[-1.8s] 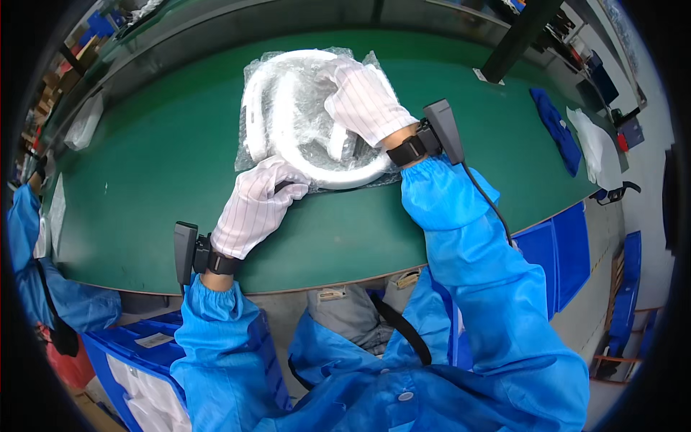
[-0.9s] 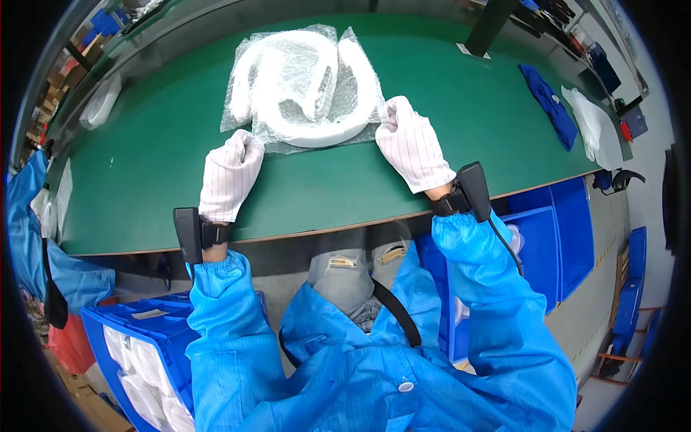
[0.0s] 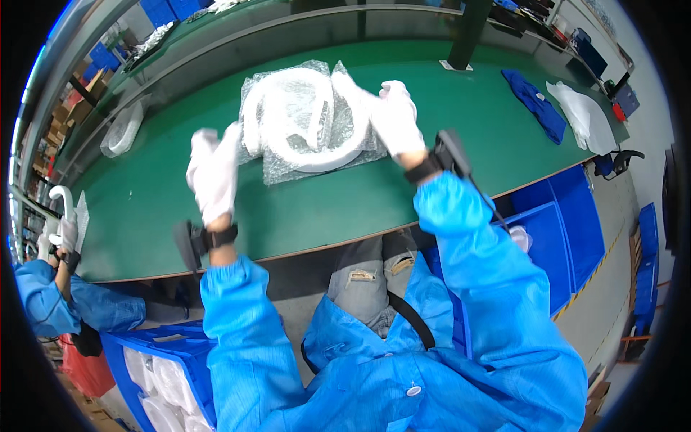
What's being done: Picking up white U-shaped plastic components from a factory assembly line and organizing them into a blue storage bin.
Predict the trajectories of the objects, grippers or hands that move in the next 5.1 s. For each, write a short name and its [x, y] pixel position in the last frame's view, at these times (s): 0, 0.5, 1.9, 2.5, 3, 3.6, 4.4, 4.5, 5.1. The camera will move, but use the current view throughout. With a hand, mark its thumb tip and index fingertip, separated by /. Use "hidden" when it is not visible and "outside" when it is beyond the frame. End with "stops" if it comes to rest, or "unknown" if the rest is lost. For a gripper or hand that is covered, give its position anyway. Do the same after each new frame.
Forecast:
bundle of bubble-wrapped white U-shaped parts: [310, 121] [301, 119] [479, 208] [513, 316] [548, 363] [551, 303] [521, 261] [521, 256] [525, 257]
left hand: [234, 134]/[219, 138] [278, 123]/[245, 103] [421, 167]/[412, 136] [518, 308]/[506, 285] [553, 363]/[562, 326] [549, 285]/[546, 265] [523, 253]/[522, 244] [521, 247]/[521, 239] [521, 251]/[529, 231]
right hand: [355, 90]/[385, 89] [326, 87]/[316, 90] [517, 246]/[522, 207] [520, 340]/[516, 333] [535, 403]/[544, 391] [561, 319]/[561, 316] [523, 271]/[518, 280] [521, 264]/[516, 277] [521, 267]/[522, 276]

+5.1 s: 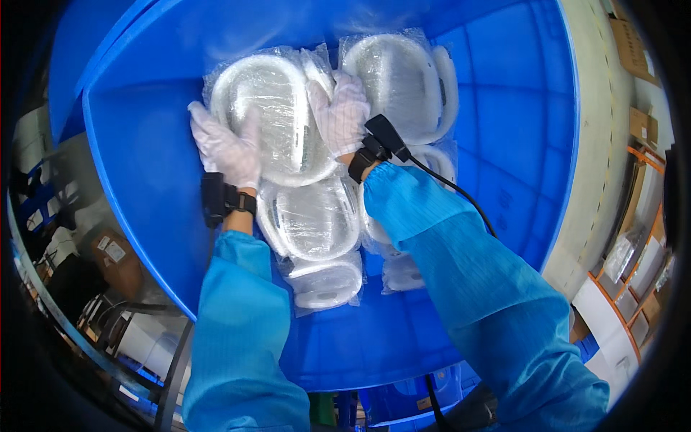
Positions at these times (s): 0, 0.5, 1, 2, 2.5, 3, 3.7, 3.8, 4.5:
bundle of bubble-wrapped white U-shaped parts: [275, 117] [262, 121] [325, 312] stops
blue plastic storage bin: [337, 184] [337, 184] [337, 184] [339, 196] [322, 208] [302, 205] [304, 189] [302, 198] [270, 177]
left hand: [258, 113]/[194, 108] [301, 141]/[272, 107] [312, 325]/[271, 308] [322, 361]/[309, 351] [216, 336]/[202, 323] [142, 256]/[140, 248] [203, 314]/[181, 300] [270, 345]/[252, 335] [306, 393]/[289, 386]
right hand: [311, 91]/[338, 80] [292, 85]/[317, 69] [542, 159]/[578, 144] [497, 231]/[504, 231] [429, 292]/[426, 288] [365, 321]/[363, 318] [291, 338]/[289, 335] [300, 343]/[299, 343] [326, 276]/[317, 268]

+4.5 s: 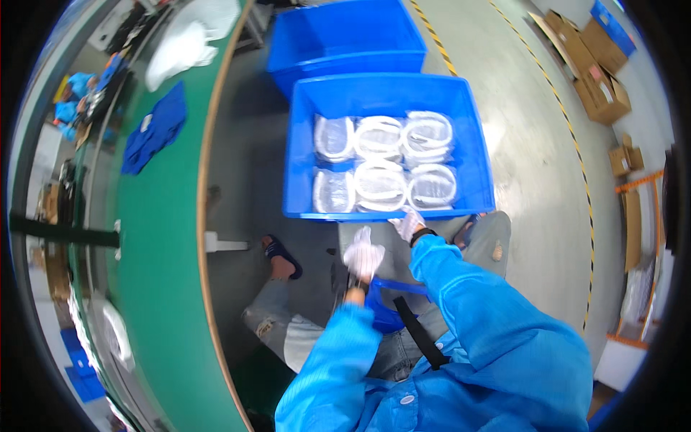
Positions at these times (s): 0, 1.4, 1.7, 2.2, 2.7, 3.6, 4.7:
blue plastic storage bin: [385, 151] [203, 387] stops
bubble-wrapped white U-shaped part: [113, 333] [128, 333] [126, 285] [151, 360] [182, 415] [183, 419] [181, 411]
left hand: [377, 247]/[369, 235] [238, 402]/[240, 404] [223, 389]/[228, 390] [190, 400]/[194, 388] [194, 416]/[203, 405] [203, 412]/[205, 407] [203, 404]/[198, 400]
right hand: [399, 209]/[393, 211] [117, 296]/[119, 275] [135, 253]/[137, 254] [150, 310]/[155, 309] [186, 377]/[187, 369] [168, 358]/[177, 352] [176, 359]/[182, 353]

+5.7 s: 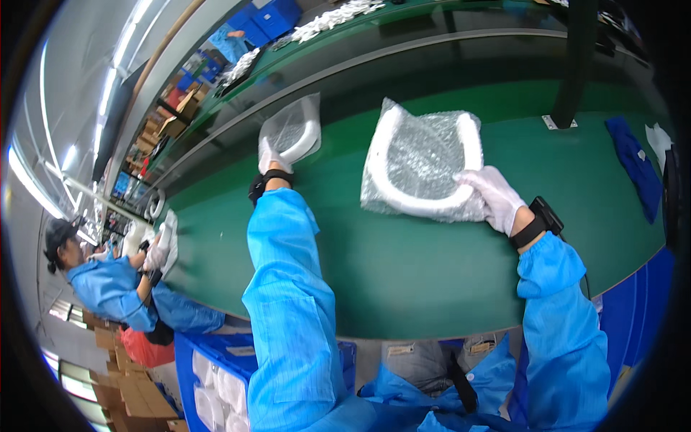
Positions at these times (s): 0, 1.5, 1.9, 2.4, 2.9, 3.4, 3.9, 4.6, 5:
bubble-wrapped white U-shaped part: [423, 164] [419, 162] [415, 167] [431, 156] [437, 176] [505, 256] [552, 234] [549, 266] [569, 319]
bubble-wrapped white U-shaped part: [292, 130] [334, 115] [341, 111] [348, 111] [340, 169] [397, 278] [416, 270] [416, 270] [429, 265]
left hand: [269, 138]/[275, 148] [329, 132]/[317, 127] [350, 127]/[342, 129] [341, 129]/[332, 143] [302, 178]/[302, 184] [368, 236]/[375, 223] [365, 260]/[336, 233] [357, 298]/[360, 293] [381, 303]/[385, 302]
right hand: [460, 176]/[457, 185] [461, 177]/[462, 187] [465, 177]/[466, 186] [467, 171]/[463, 175] [491, 172]/[484, 173] [547, 255]/[541, 239] [585, 237]/[578, 226] [593, 211]/[606, 196] [408, 194]/[412, 185]

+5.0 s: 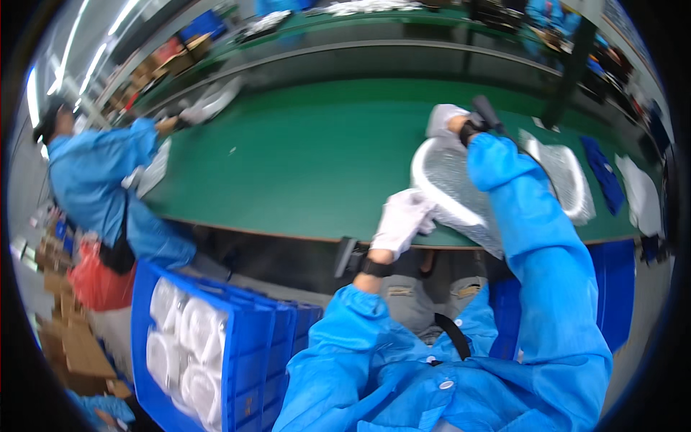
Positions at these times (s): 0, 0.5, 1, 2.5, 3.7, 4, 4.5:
bubble-wrapped white U-shaped part: [561, 178] [561, 178] [561, 178] [561, 178] [533, 171] [584, 203] [533, 348]
bubble-wrapped white U-shaped part: [456, 192] [434, 135] [442, 131] [517, 162] [503, 148] [556, 163] [527, 305]
left hand: [434, 204]/[433, 207] [396, 145]/[399, 141] [380, 137]/[384, 125] [510, 124]/[492, 100] [496, 143]/[493, 134] [543, 152]/[537, 128] [520, 292]/[527, 262]
right hand: [439, 139]/[441, 134] [480, 78]/[484, 81] [497, 90]/[495, 97] [556, 138]/[567, 152] [543, 169]/[544, 160] [564, 203]/[592, 191] [524, 340]/[542, 341]

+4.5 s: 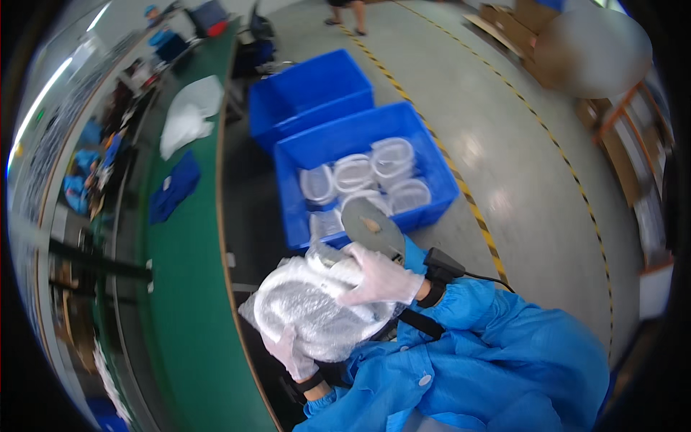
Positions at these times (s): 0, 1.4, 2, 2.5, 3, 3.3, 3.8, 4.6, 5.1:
bubble-wrapped white U-shaped part: [340, 308] [396, 169] [410, 202] [408, 200] [413, 198] [411, 199] stops
bubble-wrapped white U-shaped part: [302, 308] [387, 186] [408, 214] [407, 211] [410, 209] [409, 209] [407, 202] stops
bubble-wrapped white U-shaped part: outside outside outside outside outside outside outside outside [157, 402]
left hand: [288, 329]/[263, 311] [373, 204]/[374, 199] [403, 228]/[408, 231] [400, 234]/[394, 234] [401, 219]/[388, 225] [407, 222]/[395, 232] [386, 210]/[378, 213] [183, 425]/outside [157, 407]/[162, 407]
right hand: [339, 303]/[342, 258] [397, 167]/[391, 164] [422, 190]/[423, 186] [414, 194]/[415, 188] [429, 209]/[434, 197] [427, 204]/[428, 190] [422, 213]/[423, 214] [404, 236]/[402, 225] [433, 260]/[432, 258]

